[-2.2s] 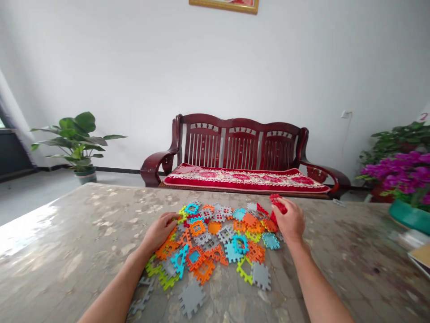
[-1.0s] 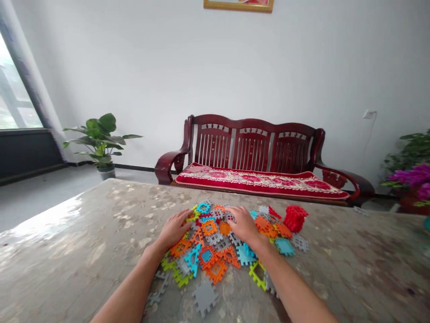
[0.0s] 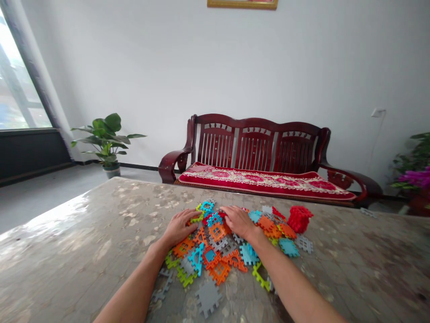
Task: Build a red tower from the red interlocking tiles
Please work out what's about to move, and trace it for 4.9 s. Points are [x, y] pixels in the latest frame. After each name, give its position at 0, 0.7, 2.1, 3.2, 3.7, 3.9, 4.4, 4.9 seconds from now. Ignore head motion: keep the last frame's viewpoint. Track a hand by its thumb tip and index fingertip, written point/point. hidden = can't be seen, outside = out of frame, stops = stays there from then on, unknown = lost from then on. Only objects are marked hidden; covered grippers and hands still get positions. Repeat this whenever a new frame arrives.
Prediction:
red interlocking tile: [226, 223] [240, 217] [291, 203] hidden hidden hidden hidden hidden
red square frame tile: hidden [213, 224] [213, 224] [213, 224] [213, 220] [223, 219] [268, 219] [270, 223]
left hand: [197, 225]/[201, 213] [196, 225]/[200, 214] [197, 223]/[199, 215] [197, 223]/[200, 215] [195, 215]/[199, 209] stops
right hand: [228, 217]/[219, 210] [245, 218]/[243, 209] [289, 206]/[291, 200] [232, 221]/[228, 217] [214, 224]/[215, 215] [228, 218]/[221, 209] [270, 217]/[263, 210] [278, 222]/[270, 212]

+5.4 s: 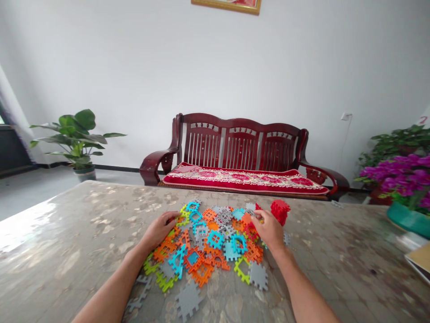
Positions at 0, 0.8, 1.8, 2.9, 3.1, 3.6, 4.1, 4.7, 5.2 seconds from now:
red square frame tile: [252, 226] [249, 218] [280, 202] hidden hidden hidden hidden hidden hidden
red cut-out tile: hidden hidden hidden hidden hidden [223, 216] [227, 223] [225, 218] [243, 213]
right hand: [255, 217]/[254, 213] [249, 219]/[252, 205] [278, 203]/[281, 196] [224, 219]/[226, 204] [219, 219]/[217, 206] [229, 217]/[220, 206] [234, 216]/[224, 208] [233, 220]/[223, 213] [243, 211]/[241, 208]

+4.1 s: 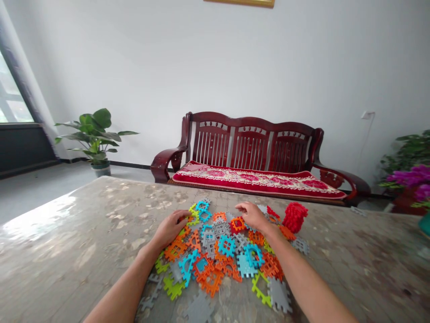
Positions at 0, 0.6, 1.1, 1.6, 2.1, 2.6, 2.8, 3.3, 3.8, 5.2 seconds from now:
red cut-out tile: [237, 224] [235, 219] [254, 215] [259, 222] [261, 217] [262, 226] [263, 225] [260, 225] [296, 204] hidden
right hand: [245, 218]/[234, 209] [244, 222]/[233, 215] [255, 214]/[252, 211] [269, 232]/[263, 219] [265, 221]/[260, 217] [267, 226]/[265, 215] [266, 233]/[262, 216] [266, 232]/[261, 217] [296, 210]/[301, 197] [237, 232]/[227, 219]

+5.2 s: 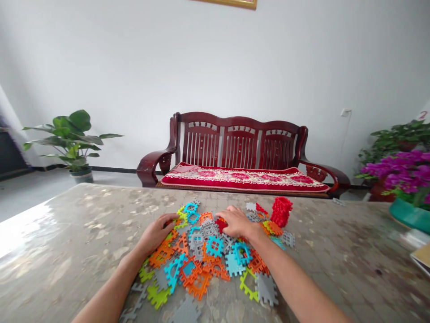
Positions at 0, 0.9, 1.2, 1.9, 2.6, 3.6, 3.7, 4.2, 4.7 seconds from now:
solid red square tile: [221, 223] [215, 218] [223, 208] [215, 211] [207, 216] [256, 224] [255, 224] [264, 210] [294, 191]
left hand: [175, 223]/[179, 219] [175, 223]/[180, 219] [175, 223]/[180, 219] [175, 223]/[180, 219] [185, 220]/[188, 218] [165, 219]/[168, 217] stops
right hand: [227, 231]/[216, 219] [218, 215]/[221, 220] [227, 202]/[226, 206] unknown

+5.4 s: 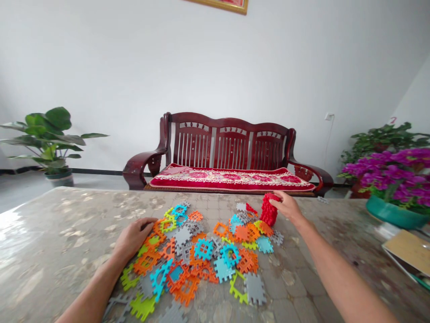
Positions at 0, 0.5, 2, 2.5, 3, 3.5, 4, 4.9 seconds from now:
red triangular tile: [251, 209] [251, 209] [251, 209] [249, 213] [246, 216] [244, 221] [245, 224] [272, 199]
right hand: [271, 199]/[272, 191] [267, 203]/[273, 191] [250, 232]/[249, 223] [246, 213]/[242, 204] [241, 213]/[234, 210] [240, 226]/[238, 215] [248, 230]/[242, 220] [275, 197]/[276, 191]

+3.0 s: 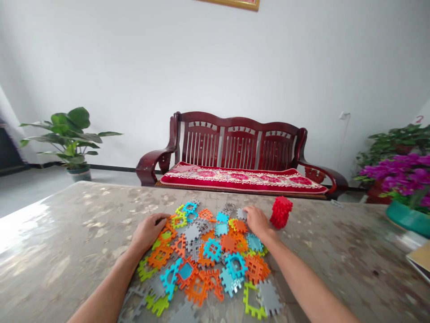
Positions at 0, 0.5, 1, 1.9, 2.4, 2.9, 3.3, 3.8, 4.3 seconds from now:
stack of red tiles: [281, 213] [281, 213] [281, 213] [281, 213] [281, 212] [281, 212] [282, 211] [294, 213] [300, 214]
red triangular tile: [256, 217] [254, 221] [255, 224] [283, 200] hidden hidden hidden hidden hidden
right hand: [251, 213]/[243, 210] [250, 226]/[248, 215] [258, 231]/[251, 220] [287, 198]/[288, 193] [279, 217]/[297, 206] [274, 223]/[294, 210] [276, 221]/[292, 210] [287, 222]/[302, 216] [292, 223]/[305, 219]

